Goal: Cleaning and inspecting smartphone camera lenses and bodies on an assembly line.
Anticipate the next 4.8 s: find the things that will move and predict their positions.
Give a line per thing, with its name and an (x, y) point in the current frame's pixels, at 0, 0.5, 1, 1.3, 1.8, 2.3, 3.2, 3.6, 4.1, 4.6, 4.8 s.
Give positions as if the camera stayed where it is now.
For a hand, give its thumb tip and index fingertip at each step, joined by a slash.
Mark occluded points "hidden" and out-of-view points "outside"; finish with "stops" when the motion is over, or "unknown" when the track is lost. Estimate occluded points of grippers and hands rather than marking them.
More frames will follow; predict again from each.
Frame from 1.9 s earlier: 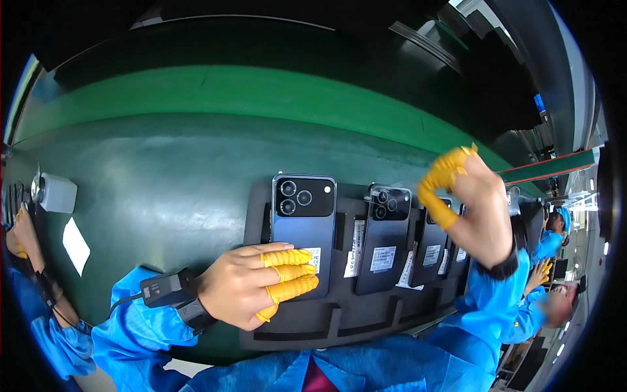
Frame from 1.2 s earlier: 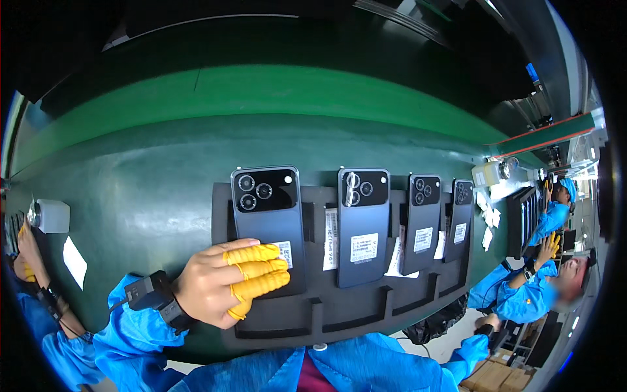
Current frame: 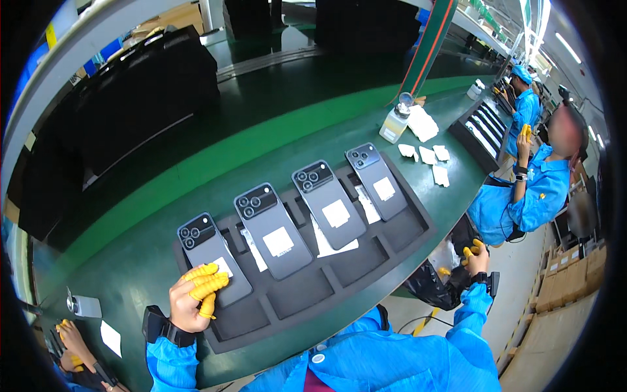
folded white wipe: hidden hidden hidden hidden (396, 12) (412, 111) (392, 98) (229, 234) (235, 224) (240, 222) (261, 170)
left hand: (211, 292)/(224, 282) (214, 294)/(228, 283) (218, 298)/(232, 282) (222, 299)/(237, 284) (220, 301)/(234, 287) (218, 301)/(231, 290) (222, 295)/(236, 284) (225, 302)/(239, 286) (224, 304)/(238, 286) (224, 302)/(237, 285) (225, 299)/(240, 285)
right hand: (465, 255)/(472, 242) (465, 242)/(473, 234) (440, 14)/outside outside (394, 8)/(380, 7) (427, 103)/(415, 102) (401, 104)/(390, 99) (246, 237)/(227, 231) (250, 228)/(232, 223) (256, 229)/(242, 221) (278, 170)/(259, 162)

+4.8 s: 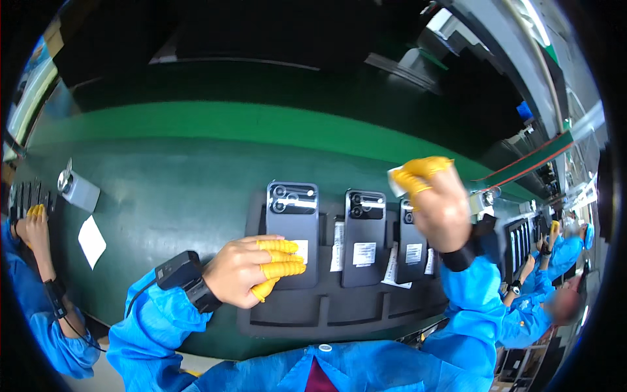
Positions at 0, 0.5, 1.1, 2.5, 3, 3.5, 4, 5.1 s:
folded white wipe: (397, 181) (535, 50) hidden hidden hidden hidden hidden hidden
clear protective film: hidden hidden hidden (388, 226) (397, 227) (422, 213) hidden hidden
left hand: (271, 272)/(301, 269) (269, 271)/(297, 268) (264, 275)/(285, 267) (370, 297)/(396, 286) (374, 298)/(399, 289) (377, 297)/(402, 290) (378, 293)/(402, 283) (376, 288)/(400, 281)
right hand: (410, 192)/(404, 175) (545, 51)/(542, 43) (509, 199)/(511, 179) (406, 238)/(401, 213) (420, 234)/(416, 230) (443, 217)/(445, 209) (479, 328)/(485, 319) (469, 312)/(472, 306)

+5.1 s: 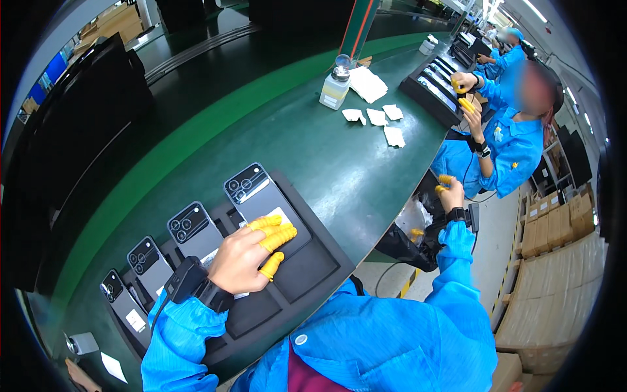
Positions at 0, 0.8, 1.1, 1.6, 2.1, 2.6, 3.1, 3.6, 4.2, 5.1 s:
blue-grey smartphone: (126, 308) (126, 308) (126, 308) (126, 308) (126, 308) (126, 308) (126, 308) (126, 308) (126, 308) (158, 300)
blue-grey smartphone: (266, 210) (266, 210) (266, 210) (266, 210) (266, 210) (266, 210) (266, 210) (266, 210) (266, 210) (275, 190)
black foam tray: (223, 279) (223, 279) (223, 279) (223, 279) (223, 279) (223, 279) (223, 279) (223, 279) (207, 292) (219, 293)
folded white wipe: hidden hidden hidden (305, 125) (286, 176) (293, 170) (278, 43) hidden hidden hidden
left hand: (278, 256)/(292, 234) (272, 258)/(296, 228) (283, 255)/(300, 228) (287, 257)/(303, 228) (285, 260)/(300, 233) (283, 260)/(300, 232) (283, 257)/(298, 233) (290, 254)/(303, 230) (137, 336)/(113, 321) (136, 262)/(118, 278)
right hand: (441, 184)/(440, 175) outside outside (328, 99)/(298, 112) (304, 177)/(277, 169) (307, 176)/(293, 171) (295, 41)/(273, 27) outside (329, 237)/(322, 210) (244, 160)/(256, 103)

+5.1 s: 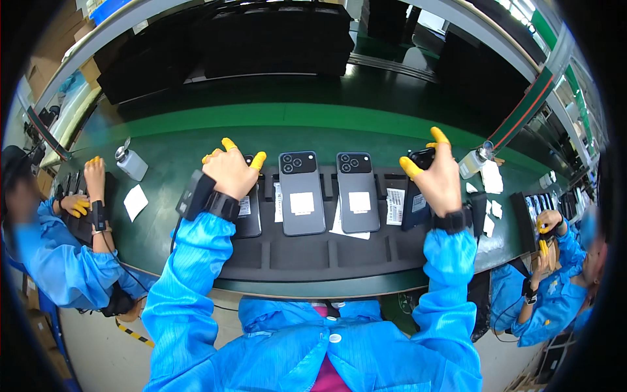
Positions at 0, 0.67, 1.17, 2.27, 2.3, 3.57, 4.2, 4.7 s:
blue-grey smartphone: (245, 199) (238, 240) (234, 226) (203, 189) (207, 186) (243, 225) (239, 211) (239, 211)
blue-grey smartphone: (302, 193) (302, 193) (302, 193) (302, 193) (302, 193) (302, 193) (306, 195) (320, 221)
blue-grey smartphone: (358, 192) (358, 192) (358, 192) (358, 192) (358, 192) (357, 195) (371, 189) (372, 213)
blue-grey smartphone: (418, 191) (420, 213) (437, 197) (430, 195) (430, 193) hidden hidden (419, 214)
left hand: (259, 160)/(228, 157) (265, 275)/(207, 189) (263, 253)/(238, 190) (167, 180)/(202, 172) (169, 178)/(204, 169) (262, 209)/(235, 174) (323, 166)/(292, 142) (318, 254)/(336, 192)
right hand: (404, 162)/(433, 134) (403, 249)/(447, 175) (429, 205)/(465, 167) (425, 192)/(456, 154) (414, 196)/(452, 152) (341, 167)/(365, 138) (355, 202)/(385, 133) (356, 239)/(376, 170)

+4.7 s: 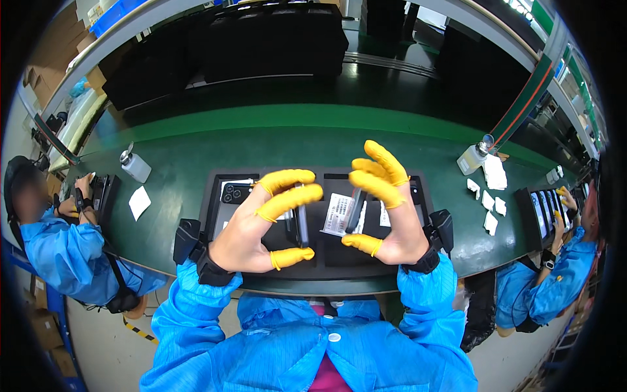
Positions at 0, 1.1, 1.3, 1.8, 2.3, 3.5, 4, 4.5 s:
blue-grey smartphone: (300, 218) (267, 168) (269, 180) (294, 223) (412, 71) stops
blue-grey smartphone: (357, 210) (376, 168) (354, 185) (352, 223) (432, 70) stops
black foam tray: (319, 225) (319, 225) (319, 225) (319, 225) (319, 225) (411, 94) (418, 103) (429, 111)
left hand: (305, 252)/(318, 189) (226, 144)/(263, 160) (233, 144)/(263, 153) (316, 210)/(290, 172) (210, 213)/(189, 201) (352, 113)/(346, 96) (306, 93)/(304, 83) (303, 80)/(303, 70)
right hand: (344, 238)/(358, 166) (410, 143)/(388, 140) (344, 188)/(384, 122) (334, 211)/(357, 175) (426, 218)/(441, 205) (372, 125)/(377, 108) (387, 137)/(395, 121) (379, 133)/(386, 124)

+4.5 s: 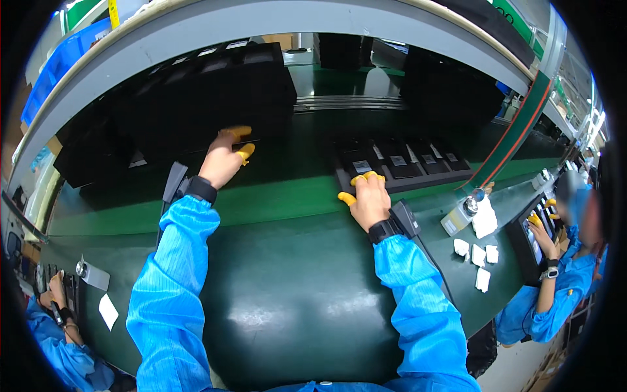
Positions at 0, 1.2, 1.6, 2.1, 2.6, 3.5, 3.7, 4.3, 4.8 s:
black foam tray: (404, 165) (446, 194) stops
black foam tray of phones with white tabs: (208, 59) (225, 158) (250, 308) (275, 306) (279, 323) (300, 320) (302, 318) (303, 316) (302, 312)
left hand: (248, 149)/(247, 134) (218, 209)/(210, 178) (316, 370)/(309, 354) (158, 306)/(141, 298) (154, 328)/(145, 320) (170, 335)/(158, 324) (170, 333)/(159, 324) (172, 333)/(161, 324) (177, 317)/(168, 313)
right hand: (346, 195)/(354, 183) (309, 180)/(301, 162) (395, 323)/(382, 284) (427, 283)/(437, 266) (417, 304)/(425, 291) (434, 300)/(443, 289) (433, 301)/(442, 290) (431, 300)/(440, 288) (425, 291)/(432, 277)

